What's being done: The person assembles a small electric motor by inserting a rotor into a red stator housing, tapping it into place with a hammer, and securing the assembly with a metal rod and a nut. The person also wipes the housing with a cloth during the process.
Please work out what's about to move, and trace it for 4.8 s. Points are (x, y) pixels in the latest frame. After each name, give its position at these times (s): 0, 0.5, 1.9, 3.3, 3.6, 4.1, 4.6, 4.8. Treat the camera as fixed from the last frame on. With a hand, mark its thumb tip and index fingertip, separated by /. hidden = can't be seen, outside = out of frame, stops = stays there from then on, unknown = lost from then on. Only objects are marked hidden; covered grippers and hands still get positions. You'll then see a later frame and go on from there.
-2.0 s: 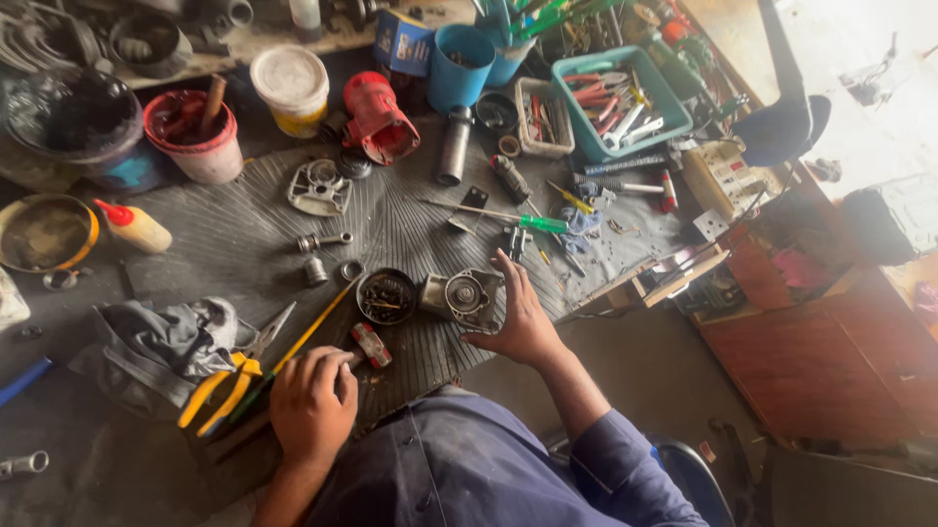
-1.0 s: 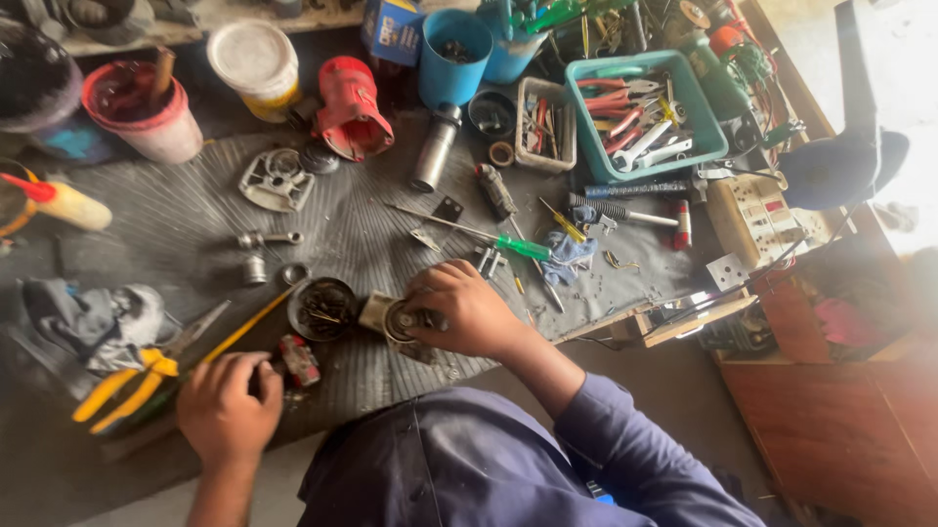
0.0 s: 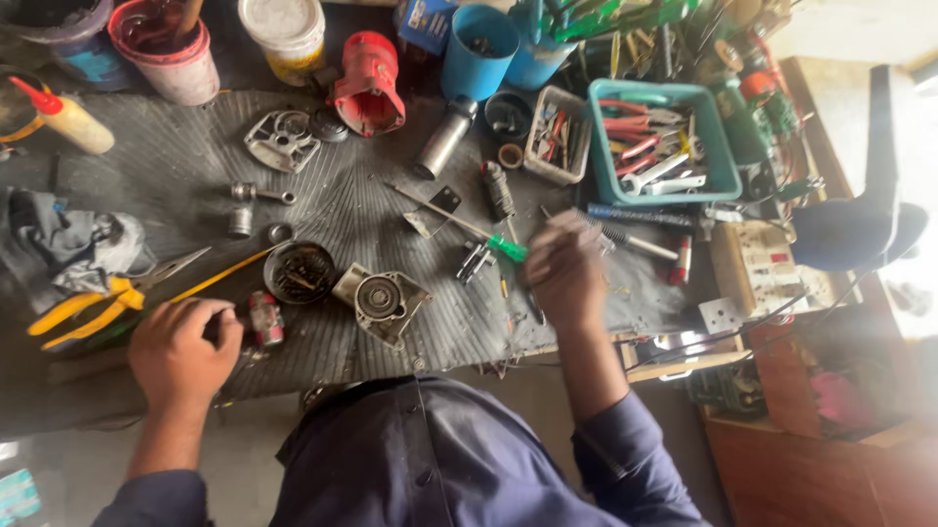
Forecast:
right hand: (585, 239)/(558, 232) (437, 312)/(435, 301) (388, 335)/(383, 273) (395, 311)/(375, 285) (396, 312)/(377, 287) (410, 335)/(407, 297) (404, 360)/(392, 291) (403, 363)/(394, 293)

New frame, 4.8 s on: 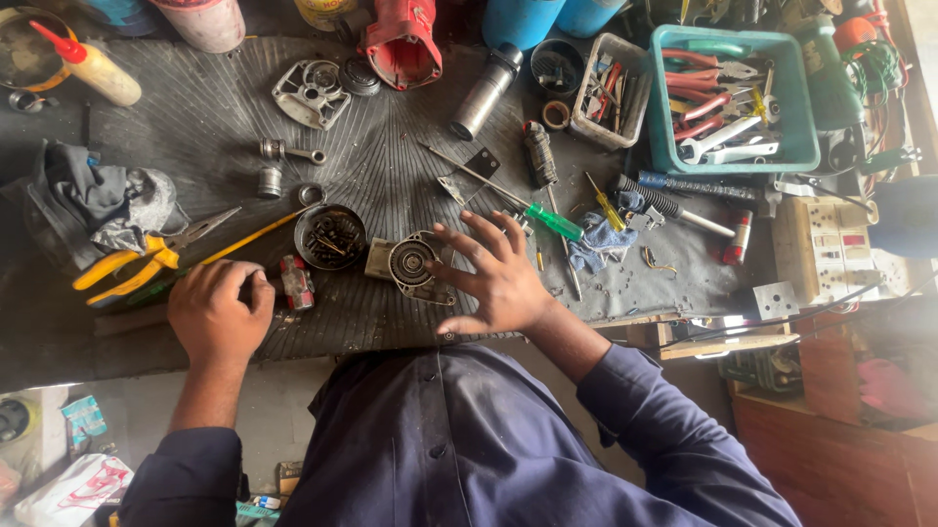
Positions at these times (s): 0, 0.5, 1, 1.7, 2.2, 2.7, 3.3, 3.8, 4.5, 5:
red-headed hammer: (295, 283) (295, 283) (295, 283) (295, 283) (295, 283) (295, 283) (291, 291) (377, 270) (364, 286) (173, 251)
grey metal gear case with bearing: (410, 263) (410, 263) (410, 263) hidden hidden hidden (385, 277) (389, 287) (382, 282) (377, 279)
grey metal cover plate: (311, 94) (311, 94) (311, 94) (431, 268) (429, 266) (427, 264) (431, 265) (435, 263) (429, 267) (427, 264)
left hand: (263, 265)/(259, 266) (253, 251)/(241, 238) (360, 115)/outside (441, 327)/(435, 218) (426, 308)/(401, 233) (424, 307)/(388, 235) (262, 317)/(256, 290) (346, 298)/(357, 276) (345, 318)/(343, 295) (176, 282)/(129, 262)
right hand: (432, 335)/(425, 263) (434, 337)/(452, 276) (481, 309)/(518, 242) (429, 330)/(461, 226) (442, 313)/(435, 218) (455, 304)/(422, 213) (451, 306)/(429, 194) (451, 307)/(425, 194) (450, 305)/(415, 200) (454, 308)/(448, 204)

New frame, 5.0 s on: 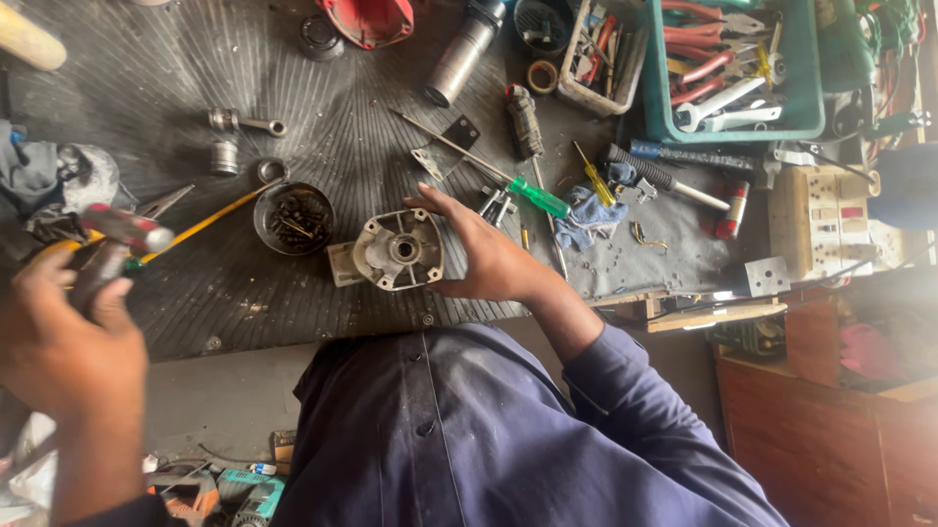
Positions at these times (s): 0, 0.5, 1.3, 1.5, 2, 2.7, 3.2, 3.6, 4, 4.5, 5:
red-headed hammer: (120, 237) (75, 201) stops
red motor housing: (366, 19) (366, 19) (371, 48) (372, 56) (376, 78) (527, 218) (434, 212) (394, 204) (403, 201) (405, 241) (405, 239)
left hand: (125, 272)/(66, 253) (27, 231)/(12, 206) unknown
right hand: (432, 292)/(421, 182) (463, 249)/(448, 171) (494, 275)/(534, 239) (516, 299)/(552, 268) (503, 307)/(533, 223) (539, 259)/(480, 174) (430, 278)/(449, 163) (416, 258)/(464, 167) (436, 255)/(439, 182) (446, 259)/(443, 213) (445, 266)/(447, 220)

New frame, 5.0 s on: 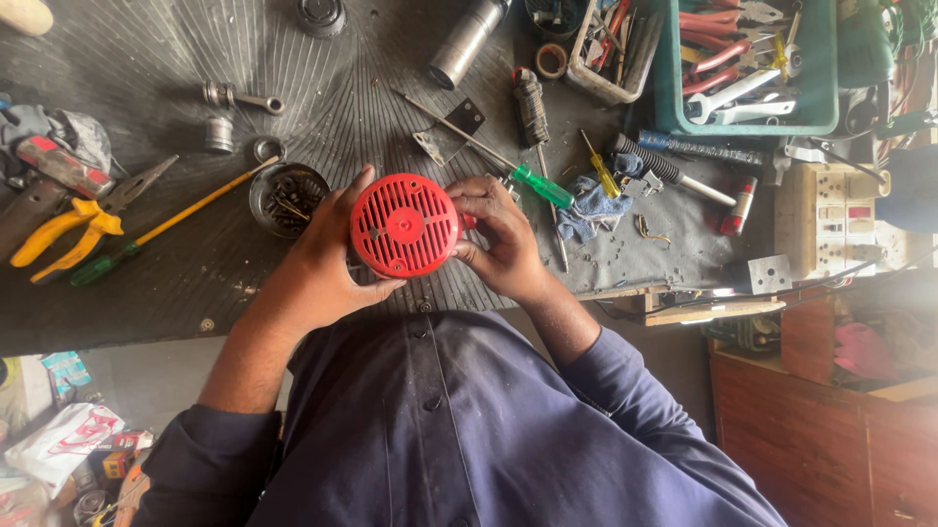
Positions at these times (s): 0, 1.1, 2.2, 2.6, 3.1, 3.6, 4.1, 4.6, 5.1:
grey metal gear case with bearing: (345, 249) (345, 249) (354, 266) (354, 254) stops
grey metal cover plate: (400, 234) (400, 234) (391, 233) (384, 215) (387, 205) stops
red motor housing: (405, 225) (476, 294) (500, 280) (471, 284) (437, 276) (408, 293) (377, 299) (376, 295) (389, 294)
left hand: (405, 286)/(369, 169) (442, 306)/(420, 290) (377, 273)/(332, 195) (389, 261)/(320, 187) (276, 227)/(269, 216) (297, 214)/(294, 208) (349, 290)/(339, 275) (384, 269)/(369, 260) (384, 272)/(365, 257)
right hand: (444, 254)/(448, 207) (548, 261)/(535, 272) (533, 298)/(543, 233) (457, 339)/(491, 253) (435, 343)/(446, 233) (392, 354)/(430, 239) (336, 351)/(394, 244) (325, 327)/(417, 242) (336, 322)/(441, 239)

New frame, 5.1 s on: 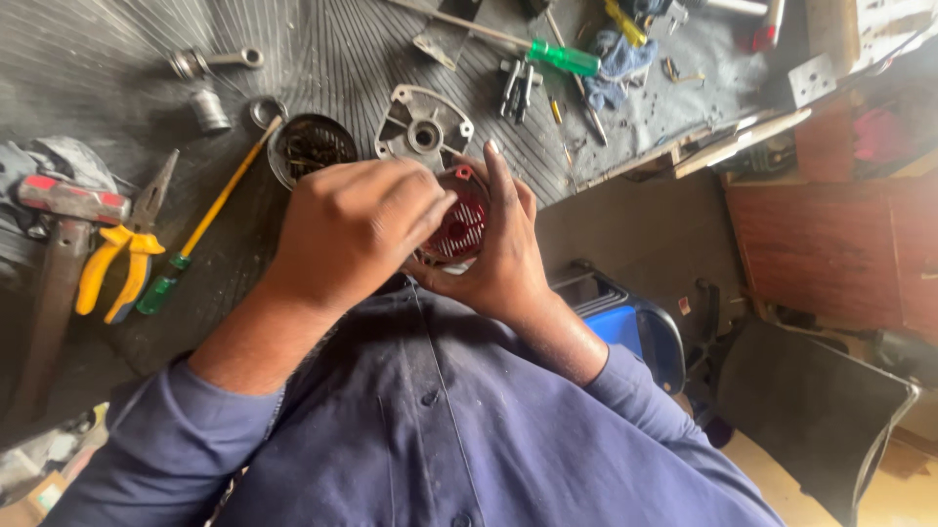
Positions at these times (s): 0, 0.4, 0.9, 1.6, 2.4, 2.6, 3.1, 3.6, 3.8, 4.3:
red motor housing: (457, 222) (459, 221) (463, 217) (467, 216) (497, 235) (500, 232) (491, 229) (480, 225) (479, 224) (474, 221)
left hand: (455, 200)/(434, 191) (444, 205)/(436, 204) (448, 206)/(435, 209) (441, 208)/(434, 211) (465, 231)/(455, 231) (470, 238)/(460, 236) (472, 267)/(472, 251) (449, 223)/(436, 225) (439, 217)/(430, 227) (428, 210)/(421, 218)
right hand: (410, 267)/(497, 147) (414, 270)/(489, 147) (415, 265)/(495, 140) (418, 268)/(496, 146) (469, 296)/(494, 152) (474, 296)/(492, 152) (478, 289)/(448, 167) (472, 285)/(445, 148) (474, 285)/(443, 144) (472, 283)/(437, 134)

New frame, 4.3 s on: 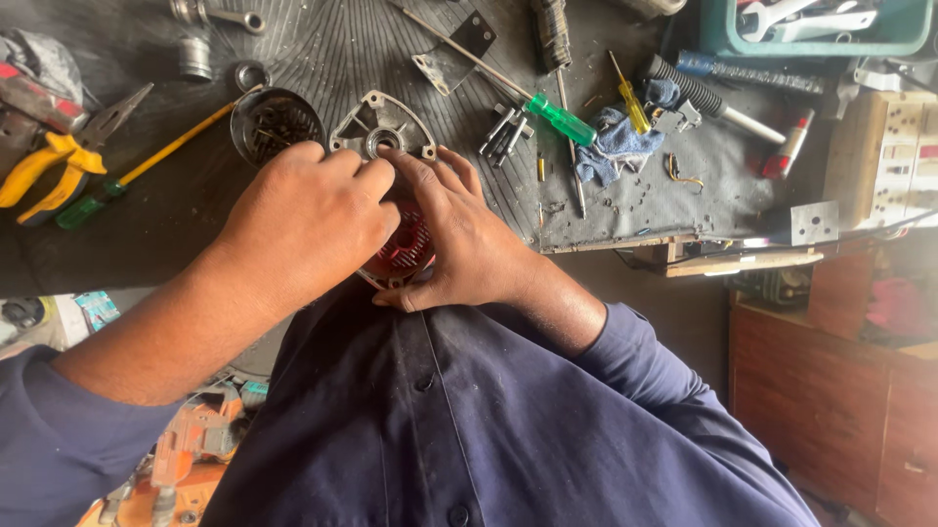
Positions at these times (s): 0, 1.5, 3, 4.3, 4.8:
red motor housing: (403, 244) (397, 239) (388, 246) (368, 227) (368, 227)
large screwdriver with taped handle: (551, 35) (551, 35) (551, 35) (563, 54) (371, 79)
left hand: (361, 219)/(352, 224) (359, 208)/(356, 205) (224, 184)/(219, 192) (168, 181)/(177, 171) (230, 239)/outside
right hand: (384, 306)/(387, 147) (384, 305)/(384, 146) (399, 320)/(391, 179) (537, 53)/(565, 30) (458, 157)/(505, 138)

